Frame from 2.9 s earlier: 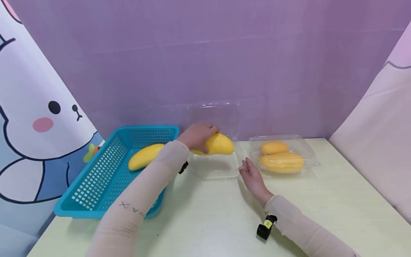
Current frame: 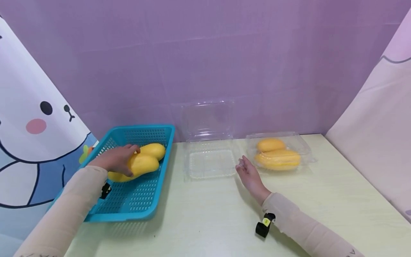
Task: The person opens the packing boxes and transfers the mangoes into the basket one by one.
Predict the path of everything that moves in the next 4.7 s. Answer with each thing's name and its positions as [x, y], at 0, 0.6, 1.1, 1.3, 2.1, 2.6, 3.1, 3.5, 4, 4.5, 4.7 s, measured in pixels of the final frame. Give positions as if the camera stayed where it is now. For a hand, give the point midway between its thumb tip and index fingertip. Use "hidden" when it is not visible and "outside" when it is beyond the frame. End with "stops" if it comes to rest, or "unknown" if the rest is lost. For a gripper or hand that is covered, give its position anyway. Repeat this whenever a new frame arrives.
left hand: [137, 166] [134, 168] [133, 168] [133, 167] [134, 166] [133, 167] [133, 166] [135, 163] [141, 155] [148, 147] [151, 145]
right hand: [239, 161] [239, 161] [239, 161] [239, 161] [239, 161] [240, 162] [240, 164] [242, 164] [247, 169] [258, 173] [267, 175]

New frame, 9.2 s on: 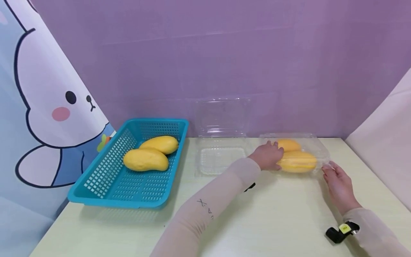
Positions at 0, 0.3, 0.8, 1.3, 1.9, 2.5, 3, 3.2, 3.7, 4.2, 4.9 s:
left hand: [281, 161] [280, 161] [280, 158] [280, 160] [284, 158] [283, 160] [283, 161] [283, 162] [281, 161] [286, 158] [309, 163]

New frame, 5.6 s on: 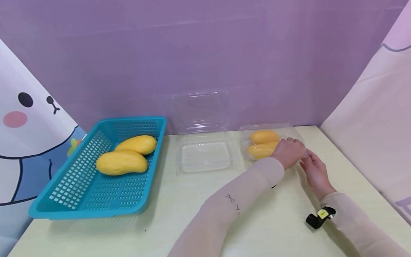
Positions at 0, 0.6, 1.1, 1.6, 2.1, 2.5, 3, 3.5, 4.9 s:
clear plastic clamshell box: [272, 144] [272, 144] [272, 143] [272, 144] [271, 143] [271, 143] [270, 142] [270, 142] [269, 136]
left hand: [300, 152] [301, 152] [301, 153] [303, 153] [302, 152] [289, 149] [266, 147] [255, 140] [244, 102]

